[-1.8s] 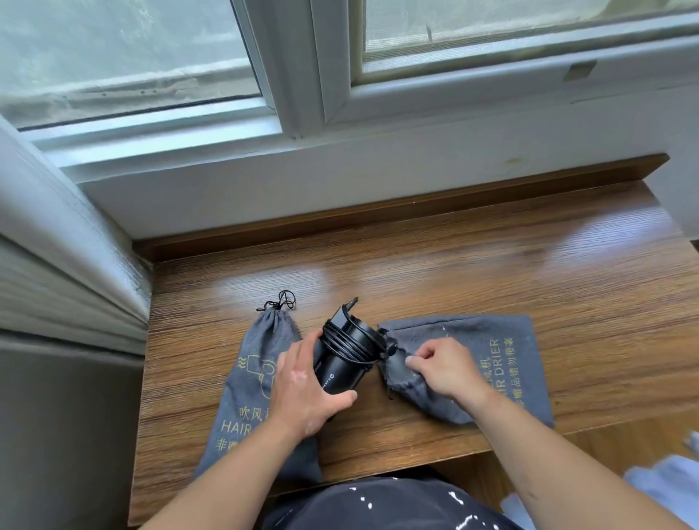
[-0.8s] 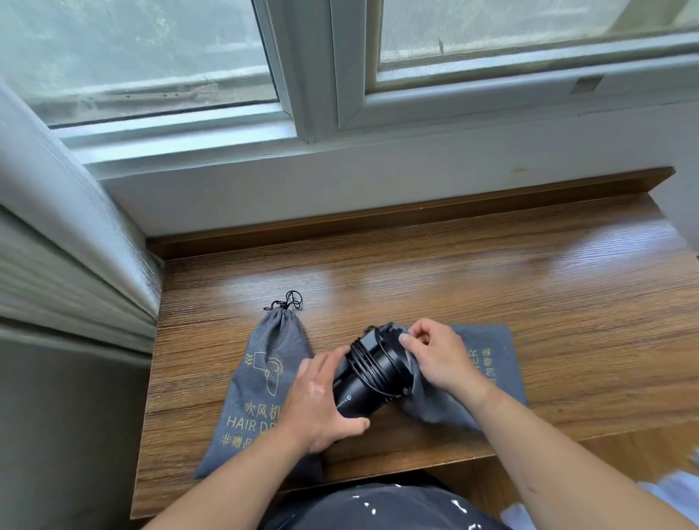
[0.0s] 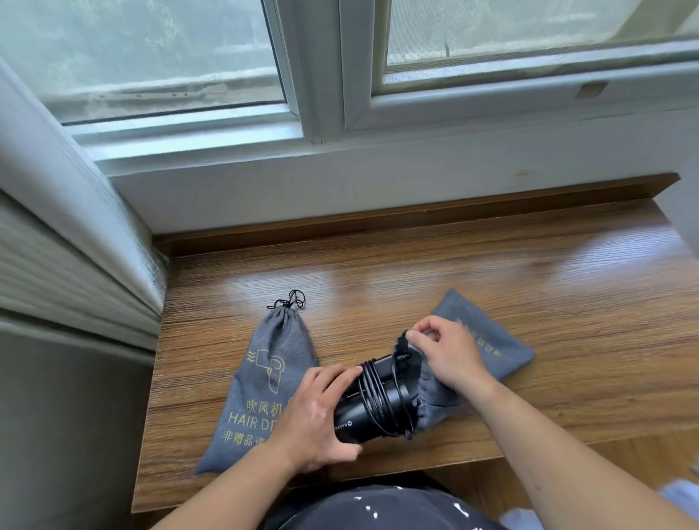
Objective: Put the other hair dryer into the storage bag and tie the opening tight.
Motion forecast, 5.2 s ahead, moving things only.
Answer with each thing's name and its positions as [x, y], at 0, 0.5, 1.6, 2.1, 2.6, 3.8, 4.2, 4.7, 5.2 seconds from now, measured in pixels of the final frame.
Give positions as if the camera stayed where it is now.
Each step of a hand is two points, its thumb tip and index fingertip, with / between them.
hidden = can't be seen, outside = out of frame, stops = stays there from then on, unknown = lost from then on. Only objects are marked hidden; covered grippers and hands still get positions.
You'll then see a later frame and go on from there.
black hair dryer with wrapped cord: [375, 401] [372, 378] hidden hidden hidden hidden hidden hidden hidden
gray drawstring storage bag: [464, 355] [438, 323] [397, 327] [391, 333] [387, 329] [398, 306] [395, 347] [381, 362] [386, 360]
left hand: [363, 447]/[362, 365] [374, 417]/[352, 342] [373, 393]/[343, 350] [343, 392]/[351, 369] [351, 389]/[356, 382] [367, 310]/[346, 335] [384, 244]/[359, 267] [406, 285]/[378, 286] [391, 294]/[389, 301]
right hand: [409, 332]/[414, 342] [399, 353]/[404, 360] [370, 431]/[384, 375] [396, 417]/[404, 377] [417, 369]/[415, 361] [434, 330]/[443, 348] [433, 233]/[422, 263] [367, 298]/[358, 299] [394, 284]/[385, 279]

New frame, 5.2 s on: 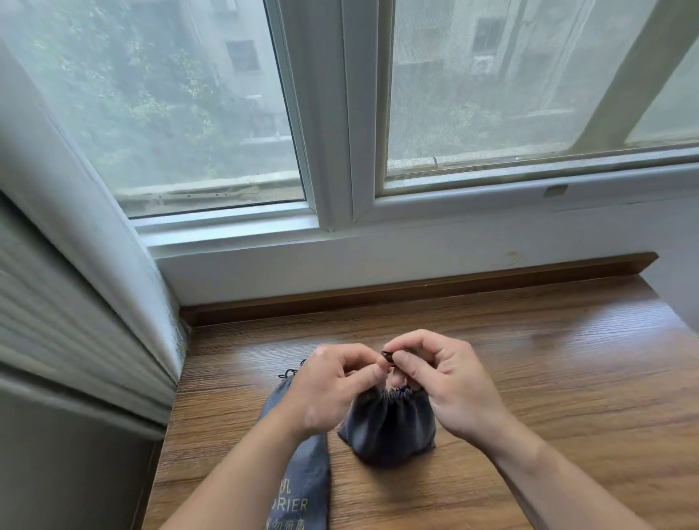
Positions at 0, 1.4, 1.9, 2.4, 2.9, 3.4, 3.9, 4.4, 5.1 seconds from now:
left hand: [392, 365]/[391, 372] [336, 357]/[334, 370] [351, 361]/[342, 377] [377, 375]/[370, 369] [385, 382]/[372, 368] [385, 375]/[391, 387] [379, 386]/[399, 382] [345, 377]/[353, 387] [378, 397]/[369, 387]
right hand: [395, 356]/[386, 352] [423, 378]/[427, 383] [411, 353]/[427, 367] [388, 360]/[396, 374] [396, 371]/[385, 367] [398, 374]/[385, 376] [392, 386]/[393, 381] [406, 409]/[410, 407] [391, 411]/[398, 377]

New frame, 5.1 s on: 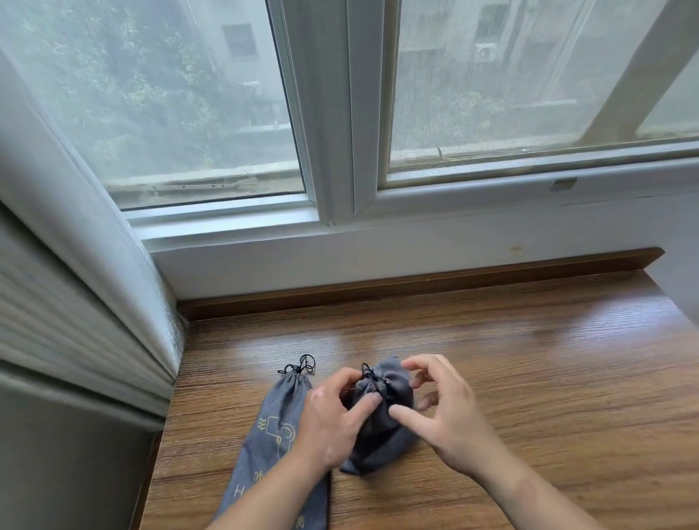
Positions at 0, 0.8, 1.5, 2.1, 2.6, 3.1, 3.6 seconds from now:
gray drawstring storage bag: [381, 421] [340, 412] [208, 435] [206, 432] [210, 421] [209, 387] [209, 384]
gray drawstring storage bag: [273, 454] [273, 454] [273, 454] [273, 454] [273, 452] [267, 389] [300, 387]
left hand: [380, 397]/[371, 386] [328, 452]/[323, 356] [205, 439]/[199, 411] [199, 394]/[192, 409] [218, 473]/[197, 409] [217, 435]/[195, 377] [198, 435]/[193, 375]
right hand: [394, 411]/[401, 377] [332, 365]/[322, 358] [210, 379]/[235, 349] [250, 439]/[238, 418] outside/[271, 471] [265, 431]/[278, 378] [303, 449]/[315, 389]

